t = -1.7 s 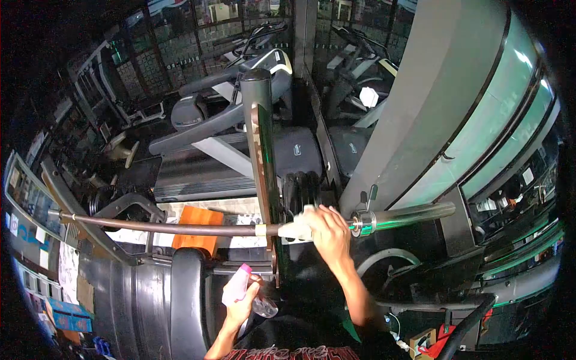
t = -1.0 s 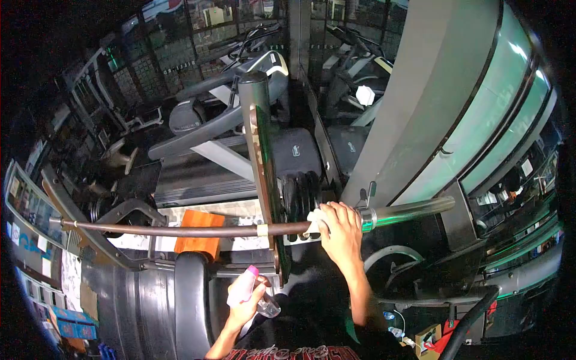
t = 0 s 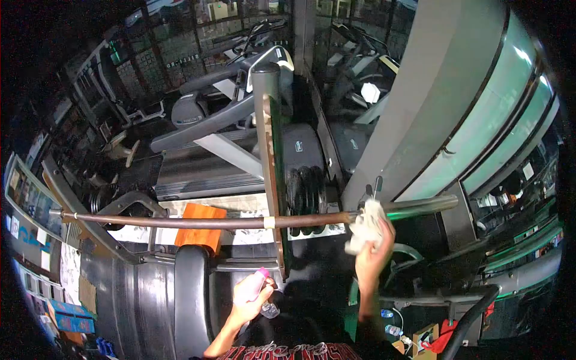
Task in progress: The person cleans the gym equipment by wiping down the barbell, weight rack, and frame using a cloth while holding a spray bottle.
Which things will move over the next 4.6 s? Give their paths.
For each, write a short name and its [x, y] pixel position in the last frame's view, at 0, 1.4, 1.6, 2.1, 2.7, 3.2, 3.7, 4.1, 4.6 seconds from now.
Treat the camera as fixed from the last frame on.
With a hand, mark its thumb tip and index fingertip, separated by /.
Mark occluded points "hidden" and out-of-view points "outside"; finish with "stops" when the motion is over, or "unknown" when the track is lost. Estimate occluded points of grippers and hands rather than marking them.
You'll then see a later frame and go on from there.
off-white cleaning cloth: [365, 228] [294, 264] [216, 215] [224, 227] [314, 237] [295, 240] [288, 269] [349, 225] [347, 234]
clear spray bottle with pink nozzle: [260, 292] [245, 328] [241, 335] [228, 347] [248, 335] [240, 343] [250, 336] [267, 334] [278, 315]
left hand: [272, 288]/[271, 281] [253, 321]/[252, 315] [249, 328]/[249, 323] [233, 338]/[230, 334] [259, 330]/[256, 324] [247, 338]/[246, 332] [258, 330]/[257, 324] [277, 330]/[276, 324] [289, 310]/[287, 305]
right hand: [370, 236]/[376, 217] [316, 250]/[314, 224] [239, 226]/[222, 200] [214, 230]/[202, 220] [340, 237]/[322, 224] [298, 234]/[306, 221] [299, 270]/[298, 256] [359, 235]/[362, 212] [361, 242]/[360, 218]

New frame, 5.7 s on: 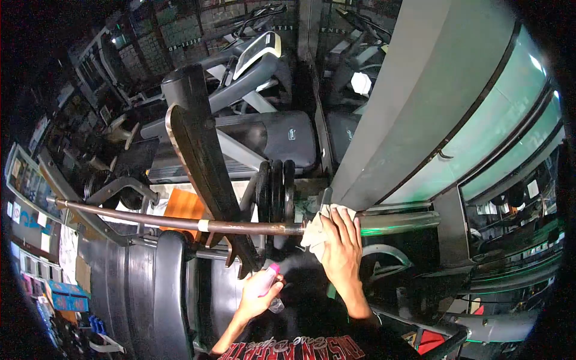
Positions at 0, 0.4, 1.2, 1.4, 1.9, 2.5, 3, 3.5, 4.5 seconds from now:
off-white cleaning cloth: [319, 231] [327, 241] [407, 231] [368, 225] [426, 227] [384, 237] [371, 203] [354, 156] [234, 64]
clear spray bottle with pink nozzle: [269, 286] [273, 280] [271, 280] [268, 281] [274, 267] [263, 267] [241, 273] [233, 257] [241, 228]
left hand: [282, 284]/[280, 277] [285, 277]/[283, 271] [284, 280]/[284, 272] [280, 281]/[280, 274] [283, 263]/[284, 257] [270, 259]/[267, 250] [253, 265]/[245, 258] [242, 248]/[236, 248] [241, 205]/[232, 203]
right hand: [326, 237]/[325, 217] [346, 250]/[346, 225] [419, 228]/[425, 215] [367, 237]/[369, 220] [433, 232]/[441, 220] [402, 229]/[409, 213] [384, 209]/[398, 188] [371, 148]/[370, 128] [242, 77]/[248, 45]

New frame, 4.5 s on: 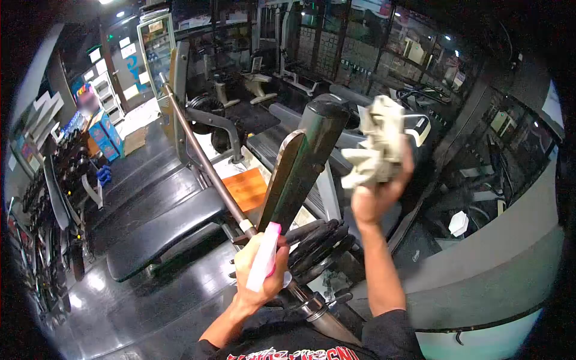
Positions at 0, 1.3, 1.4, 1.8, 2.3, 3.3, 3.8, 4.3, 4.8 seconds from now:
off-white cleaning cloth: [376, 144] [282, 222] [279, 234] [327, 118] [312, 117] [368, 160] [298, 228] [303, 139] [288, 229]
clear spray bottle with pink nozzle: [267, 263] [241, 278] [244, 279] [249, 277] [242, 282] [232, 288] [238, 288] [247, 286] [244, 286]
left hand: [284, 250]/[280, 242] [253, 268]/[252, 264] [257, 270]/[256, 267] [263, 273]/[263, 269] [256, 276]/[256, 268] [247, 284]/[247, 281] [252, 283]/[251, 278] [262, 280]/[263, 280] [257, 281]/[258, 278]
right hand: [374, 161]/[399, 138] [287, 230]/[278, 218] [288, 234]/[279, 220] [315, 145]/[328, 117] [326, 93]/[326, 75] [371, 159]/[388, 143] [304, 229]/[295, 221] [303, 154]/[298, 140] [294, 232]/[284, 224]

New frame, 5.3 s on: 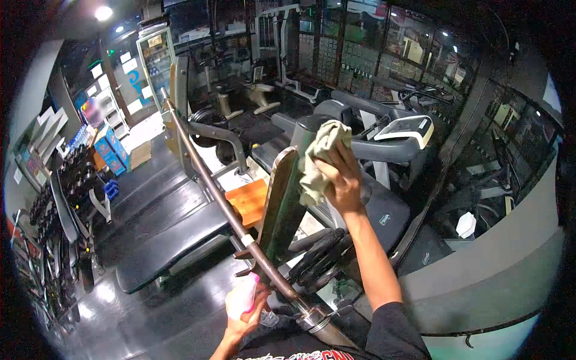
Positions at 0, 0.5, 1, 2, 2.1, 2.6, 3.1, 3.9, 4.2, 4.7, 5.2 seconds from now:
off-white cleaning cloth: [322, 157] [338, 213] [304, 210] [336, 182] [318, 213] [294, 169] [281, 255] [292, 254] [289, 227] [310, 218] [351, 199]
left hand: [265, 296]/[263, 287] [265, 292]/[263, 288] [266, 290]/[265, 287] [258, 299]/[257, 293] [257, 296]/[256, 291] [265, 292]/[264, 289] [262, 293]/[259, 282] [260, 295]/[255, 278] [261, 293]/[258, 287] [268, 292]/[266, 288] [265, 291]/[264, 285]
right hand: [320, 172]/[316, 161] [331, 224]/[345, 201] [300, 222]/[293, 213] [319, 186]/[337, 170] [310, 212]/[324, 197] [294, 187]/[293, 169] [294, 254]/[283, 250] [298, 250]/[292, 246] [289, 235]/[282, 228] [309, 222]/[313, 209] [350, 200]/[365, 189]

